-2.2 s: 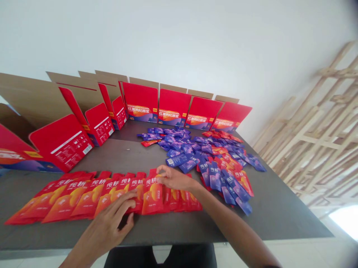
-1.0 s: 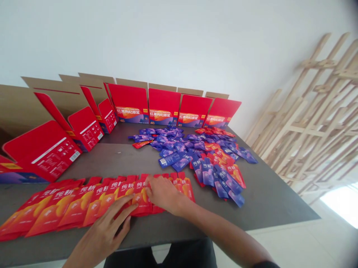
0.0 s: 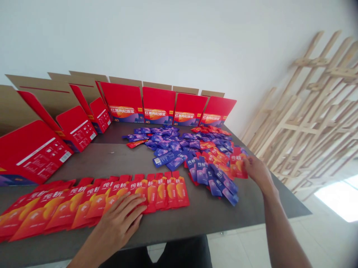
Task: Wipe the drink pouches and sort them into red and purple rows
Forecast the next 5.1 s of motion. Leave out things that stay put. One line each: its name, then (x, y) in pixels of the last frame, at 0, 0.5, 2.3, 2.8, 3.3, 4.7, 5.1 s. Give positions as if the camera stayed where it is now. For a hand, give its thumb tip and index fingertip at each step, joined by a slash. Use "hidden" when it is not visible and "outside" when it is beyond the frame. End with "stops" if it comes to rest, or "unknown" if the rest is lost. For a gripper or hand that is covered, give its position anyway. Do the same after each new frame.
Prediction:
red drink pouch: (238, 164) (179, 178) (146, 190) (146, 190) (146, 190) hidden hidden
red drink pouch: hidden hidden hidden (228, 169) (199, 166) (154, 185) (154, 185)
left hand: (139, 215)/(147, 207) (140, 214)/(146, 203) (137, 213)/(147, 202) (137, 214)/(147, 203) (150, 213)/(157, 199) (150, 211)/(159, 202) (149, 211)/(159, 202)
right hand: (245, 159)/(243, 162) (187, 165)/(185, 170) (220, 165)/(216, 162) (229, 168)/(229, 166) (199, 165)/(200, 162) (218, 156)/(223, 154) (225, 151)/(227, 155)

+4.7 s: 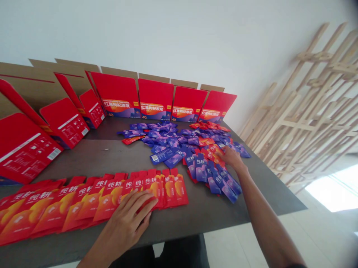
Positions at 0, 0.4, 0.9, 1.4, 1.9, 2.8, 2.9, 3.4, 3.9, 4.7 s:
red drink pouch: (216, 152) (223, 151) (166, 185) (164, 187) (164, 189) (158, 189) stops
red drink pouch: hidden hidden (215, 157) (215, 157) (215, 157) (215, 157) (216, 157) (226, 151) (174, 184) (170, 186)
left hand: (147, 211)/(157, 201) (146, 210)/(156, 201) (149, 214)/(160, 200) (152, 210)/(158, 196) (151, 209)/(157, 197) (151, 209)/(159, 200) (151, 209)/(160, 199) (152, 212)/(165, 201) (152, 212)/(162, 202) (151, 210)/(159, 202)
right hand: (217, 153)/(222, 151) (225, 148)/(226, 152) (169, 180)/(173, 166) (174, 183)/(169, 179) (177, 186)/(170, 180) (222, 160)/(220, 157) (220, 159)/(219, 153) (226, 152)/(227, 153) (178, 179)/(181, 167) (171, 188)/(176, 179)

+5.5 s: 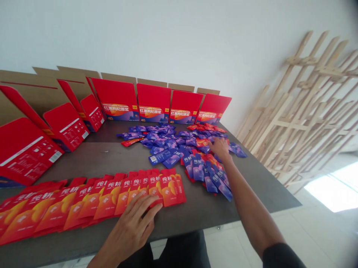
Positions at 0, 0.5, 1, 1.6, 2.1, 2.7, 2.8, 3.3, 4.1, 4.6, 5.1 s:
red drink pouch: (203, 143) (203, 143) (202, 140) (185, 170) (150, 189) (157, 188) stops
red drink pouch: hidden hidden hidden hidden hidden hidden hidden (211, 158) (211, 158) (213, 160) (226, 146)
left hand: (150, 213)/(162, 205) (151, 216)/(161, 209) (151, 216)/(161, 210) (168, 200)/(177, 193) (155, 185)/(141, 200) (160, 180)/(147, 190) (159, 180)/(146, 189) (157, 180)/(146, 187) (169, 213)/(174, 210) (194, 257)/(192, 257) (177, 248)/(184, 251)
right hand: (211, 141)/(213, 141) (201, 144)/(207, 143) (210, 135)/(211, 132) (204, 169)/(208, 168) (188, 205)/(185, 208) (202, 197)/(199, 199) (190, 193)/(187, 189) (175, 192)/(172, 184) (206, 167)/(204, 164) (217, 164)/(220, 166) (236, 148)/(233, 148)

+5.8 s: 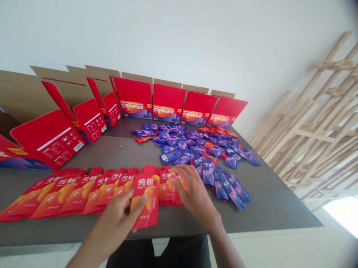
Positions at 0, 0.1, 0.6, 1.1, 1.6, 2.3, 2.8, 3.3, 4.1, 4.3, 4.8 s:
red drink pouch: (145, 197) (142, 188) (150, 185) stops
left hand: (150, 197)/(138, 214) (147, 189)/(135, 203) (150, 181)/(145, 182) (141, 179)/(140, 185) (140, 183)/(135, 185) (144, 182)/(140, 184) (141, 181)/(141, 181) (145, 144)/(140, 138) (151, 139)/(147, 132) (151, 139)/(148, 135) (149, 143)/(145, 139)
right hand: (172, 181)/(166, 175) (173, 185)/(168, 179) (172, 187)/(167, 182) (172, 187)/(167, 182) (172, 187)/(168, 183) (173, 187)/(168, 182) (173, 188)/(169, 181) (188, 182)/(182, 176) (194, 180)/(187, 175) (195, 181)/(189, 177) (197, 181)/(191, 177)

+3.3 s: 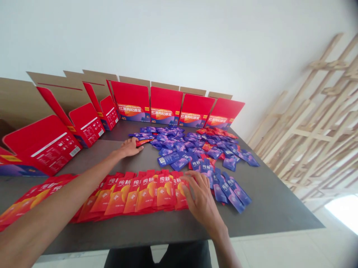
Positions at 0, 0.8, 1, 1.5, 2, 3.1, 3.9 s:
red drink pouch: (143, 142) (146, 140) (146, 141) (145, 144) (146, 141) (131, 153) (135, 180)
left hand: (143, 147)/(138, 141) (150, 142)/(145, 135) (149, 142)/(146, 138) (148, 146)/(143, 142) (148, 145)/(142, 141) (136, 157)/(128, 144) (139, 180)/(125, 176)
right hand: (186, 185)/(180, 179) (192, 183)/(185, 179) (194, 184)/(187, 180) (196, 184)/(189, 180) (196, 184)/(191, 179) (163, 190)/(159, 180) (151, 200)/(148, 191)

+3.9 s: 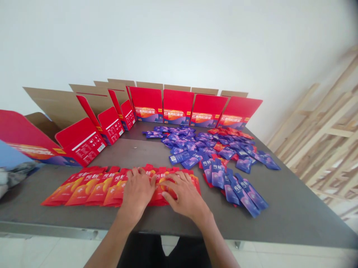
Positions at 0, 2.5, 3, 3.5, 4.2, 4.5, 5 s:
red drink pouch: (149, 175) (142, 184) stops
red drink pouch: (220, 161) (219, 159) (221, 156) (234, 143) (117, 180) (121, 182) (126, 186)
left hand: (152, 175)/(140, 171) (228, 246)/(237, 223) unknown
right hand: (163, 193)/(160, 185) (218, 159)/(222, 156) (224, 151)/(225, 151) (243, 143)/(236, 141) (144, 190)/(140, 184) (146, 190)/(141, 187) (146, 191)/(142, 188)

